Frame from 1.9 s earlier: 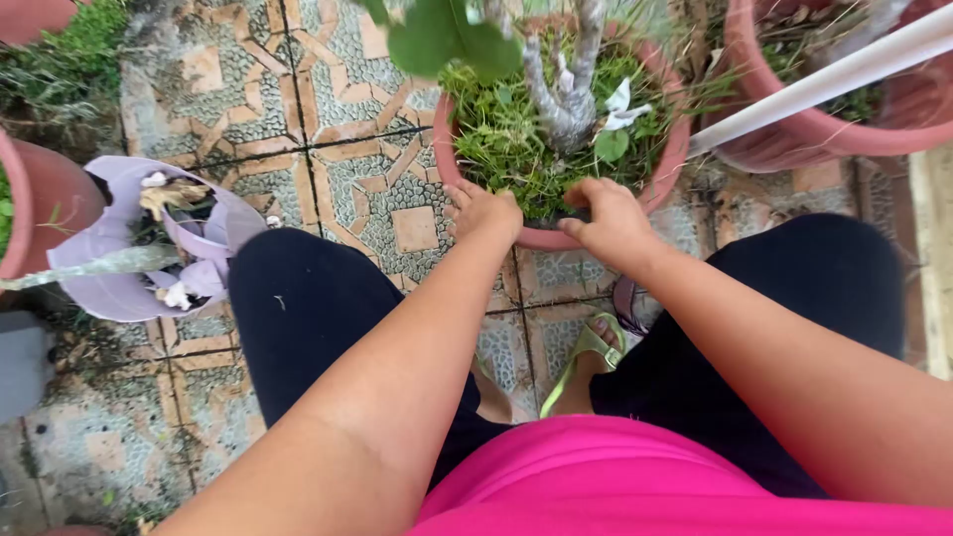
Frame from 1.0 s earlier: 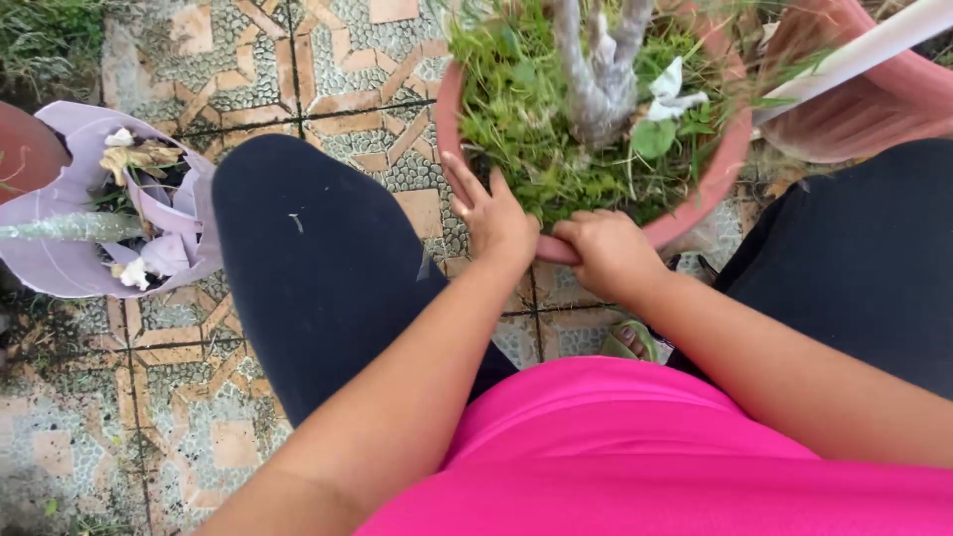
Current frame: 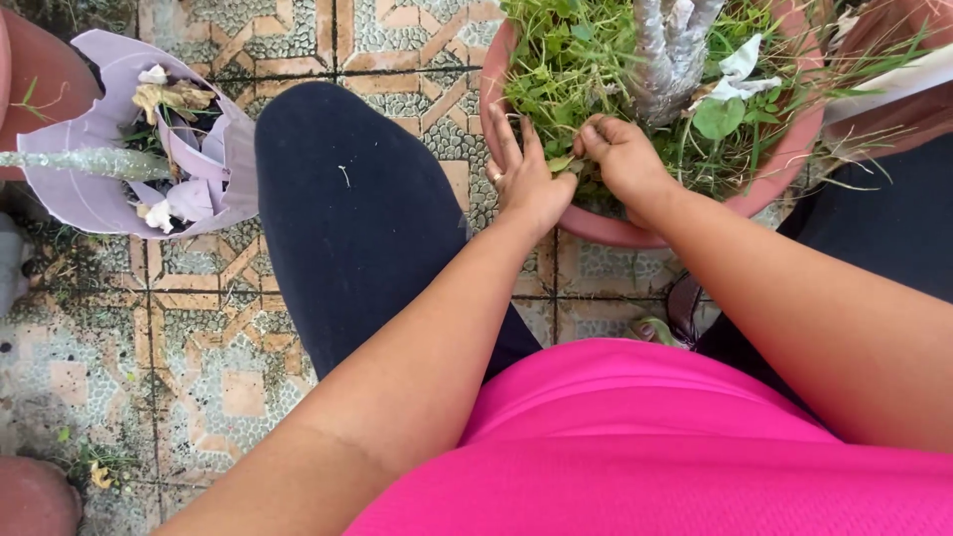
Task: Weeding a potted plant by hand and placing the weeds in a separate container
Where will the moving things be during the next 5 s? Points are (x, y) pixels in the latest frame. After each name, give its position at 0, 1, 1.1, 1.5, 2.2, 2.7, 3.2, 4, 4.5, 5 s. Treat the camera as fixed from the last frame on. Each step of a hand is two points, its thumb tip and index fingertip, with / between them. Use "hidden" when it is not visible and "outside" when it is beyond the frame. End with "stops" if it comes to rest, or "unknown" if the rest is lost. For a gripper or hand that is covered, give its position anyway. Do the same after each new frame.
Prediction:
bunch of leafy weeds: (584, 137) (573, 107) (573, 107) (573, 103) (674, 141) (585, 157) (620, 142) (647, 151) (611, 144) (590, 159)
left hand: (572, 171)/(516, 112) (593, 194)/(515, 105) (591, 185)/(522, 103) (589, 203)/(521, 106) (589, 203)/(522, 106) (576, 195)/(534, 112) (575, 193)/(532, 115) (574, 197)/(537, 124) (574, 196)/(542, 127) (580, 189)/(536, 124)
right hand: (582, 130)/(576, 148) (583, 165)/(578, 150) (561, 163)/(532, 109) (582, 135)/(571, 127) (689, 121)/(678, 125) (600, 183)/(602, 151) (625, 161)/(625, 161) (676, 164)/(673, 155) (626, 181)/(612, 162) (604, 196)/(618, 156)

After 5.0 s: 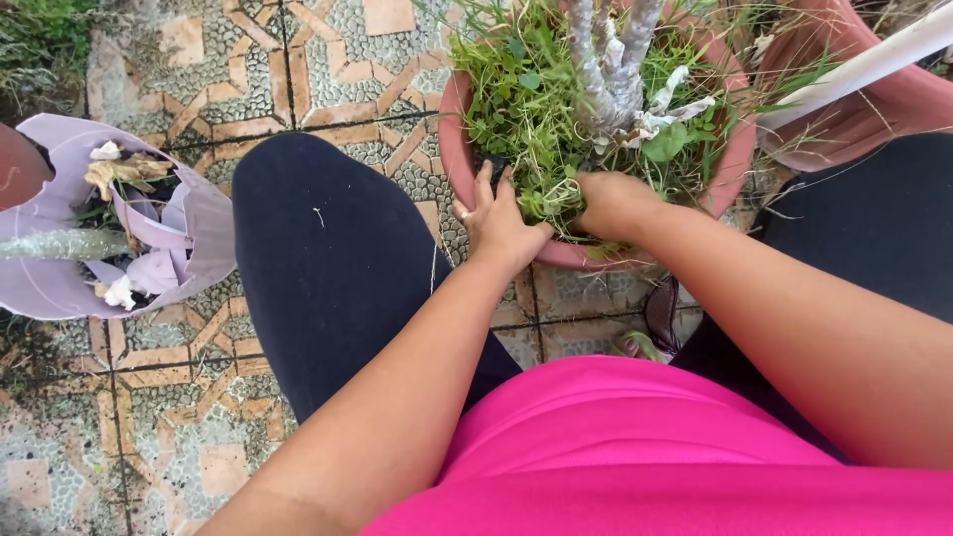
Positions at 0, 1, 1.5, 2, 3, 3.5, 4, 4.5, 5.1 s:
bunch of leafy weeds: (558, 197) (544, 193) (563, 171) (600, 194) (568, 212) (613, 178) (564, 197) (607, 193) (451, 161)
left hand: (552, 223)/(502, 167) (544, 230)/(507, 168) (548, 232)/(507, 172) (495, 195)/(435, 170) (494, 193)/(440, 174) (496, 193)/(438, 172) (494, 194)/(435, 173) (539, 163)/(541, 165) (389, 106)/(456, 90)
right hand: (576, 227)/(583, 187) (556, 213)/(538, 185) (585, 183)/(587, 180) (620, 220)/(646, 197) (606, 236)/(618, 222) (657, 188)/(642, 152) (592, 204)/(603, 193) (611, 198)/(599, 192) (454, 130)/(446, 132)

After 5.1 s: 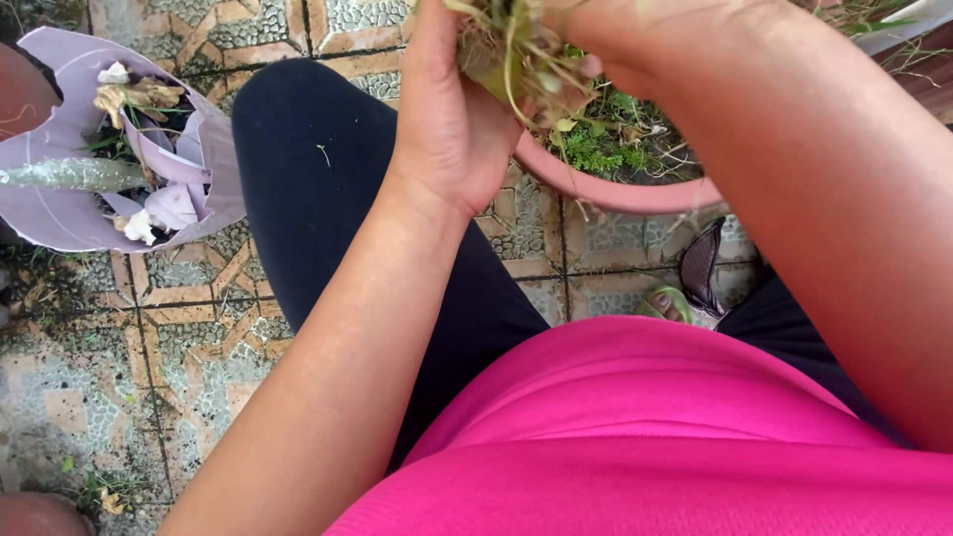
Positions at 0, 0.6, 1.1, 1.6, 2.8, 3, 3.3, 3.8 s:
terracotta pot with grey-stemmed plant: (640, 97) (640, 97) (640, 97) (694, 46) (712, 48) (682, 50) (702, 42) (711, 21)
bunch of leafy weeds: (514, 52) (393, 53) (452, 99) stops
left hand: outside (368, 39)/(396, 42) (525, 75)/(458, 57) (503, 52)/(482, 23) (632, 149)/(594, 150) (623, 149)/(590, 152) (573, 121)/(553, 127) (524, 88)/(489, 85)
right hand: (507, 27)/(494, 33) (624, 134)/(609, 111) (638, 159)/(652, 132) (709, 202)/(692, 235) unknown

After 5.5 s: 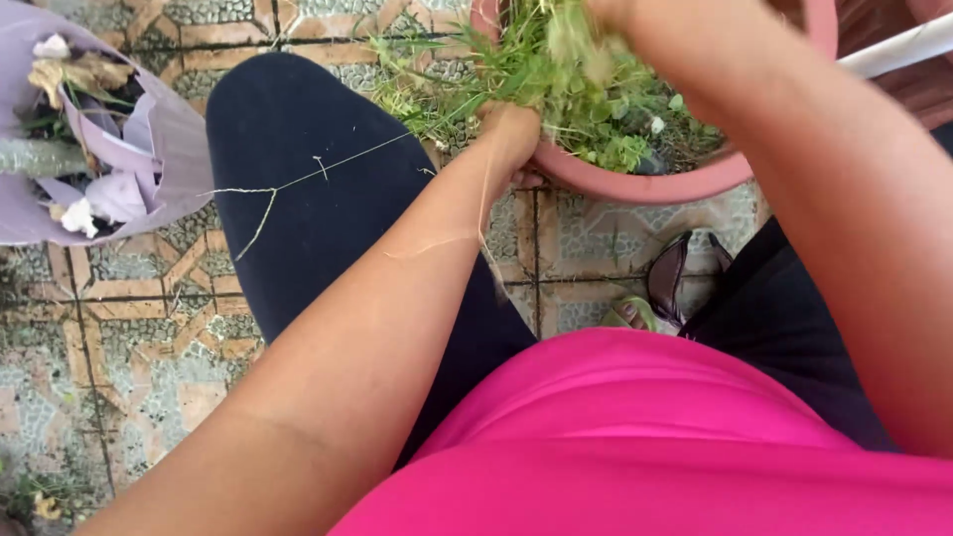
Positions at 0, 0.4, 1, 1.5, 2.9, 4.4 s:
small clump of green weeds: (581, 52) (293, 60) hidden hidden hidden hidden
tuft of long grass weeds: hidden hidden (694, 88) (691, 105) (679, 115) (686, 90)
left hand: (530, 118)/(513, 119) (539, 107)/(521, 114) (534, 122)/(540, 129) stops
right hand: (588, 41)/(589, 48) (472, 22)/(483, 44) (714, 126)/(726, 94) (717, 123)/(722, 124) (681, 155)/(704, 128) (715, 77)/(704, 95)

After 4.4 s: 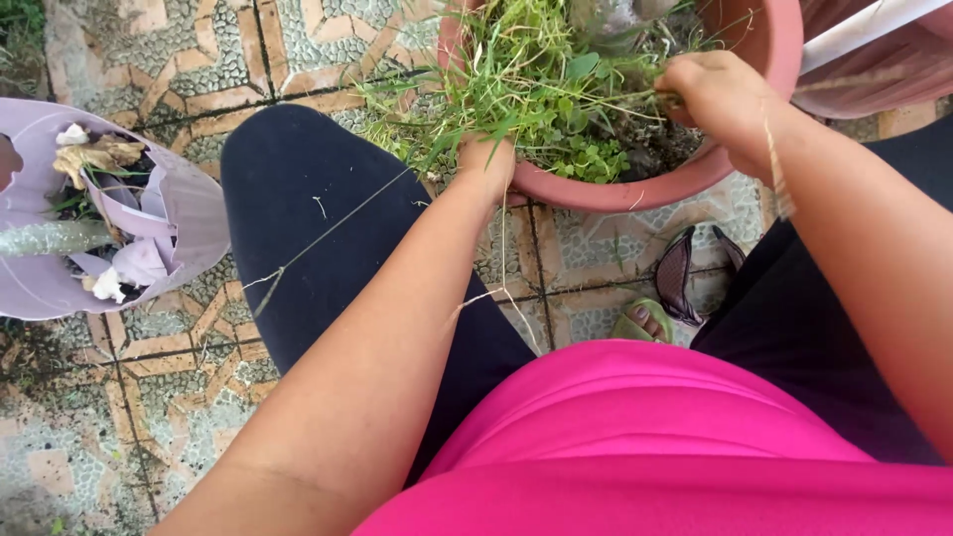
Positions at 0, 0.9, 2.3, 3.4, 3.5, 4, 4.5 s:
tuft of long grass weeds: (643, 89) (401, 42) hidden hidden hidden hidden hidden
left hand: (505, 139)/(513, 141) (504, 117)/(498, 134) (501, 141)/(508, 144) stops
right hand: (667, 73)/(662, 91) (407, 71)/(403, 33) (682, 99)/(687, 95) (699, 66)/(699, 43) (700, 65)/(700, 43) (676, 59)/(683, 60) (565, 156)/(622, 147)

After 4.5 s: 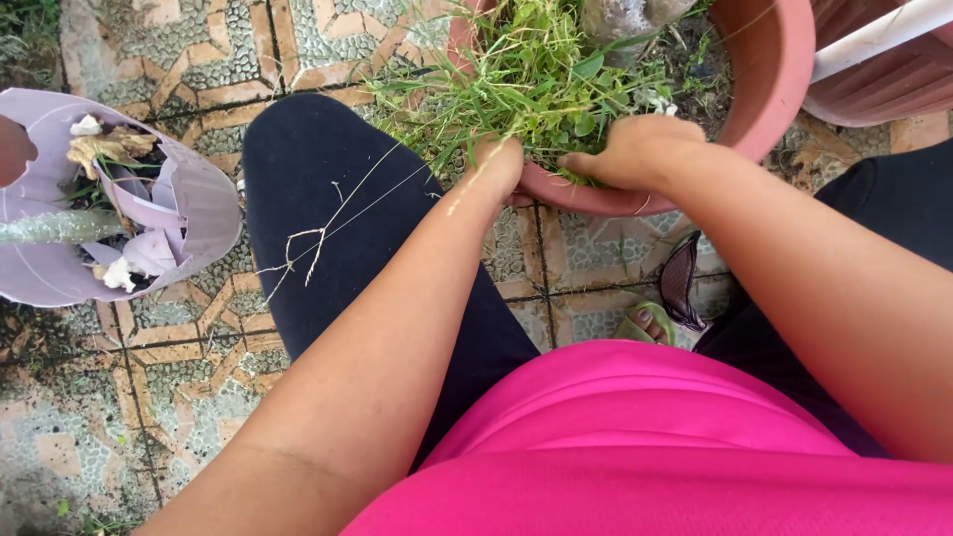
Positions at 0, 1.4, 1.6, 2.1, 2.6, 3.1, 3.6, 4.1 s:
handful of grass and broadleaf weeds: (558, 101) (558, 101) (558, 101) (574, 104) (509, 72) (575, 97) (524, 84) (538, 89)
left hand: (511, 144)/(518, 143) (525, 137)/(531, 142) (523, 138)/(528, 139) (524, 133)/(518, 133) (521, 131)/(516, 141) (522, 140)/(528, 147) (522, 133)/(521, 141) (527, 129)/(529, 150)
right hand: (570, 165)/(627, 156) (442, 42)/(442, 27) (625, 99)/(617, 95) (613, 168)/(629, 164) (508, 29)/(509, 54) (591, 112)/(613, 107) (547, 103)/(539, 68) (559, 78)/(543, 54)

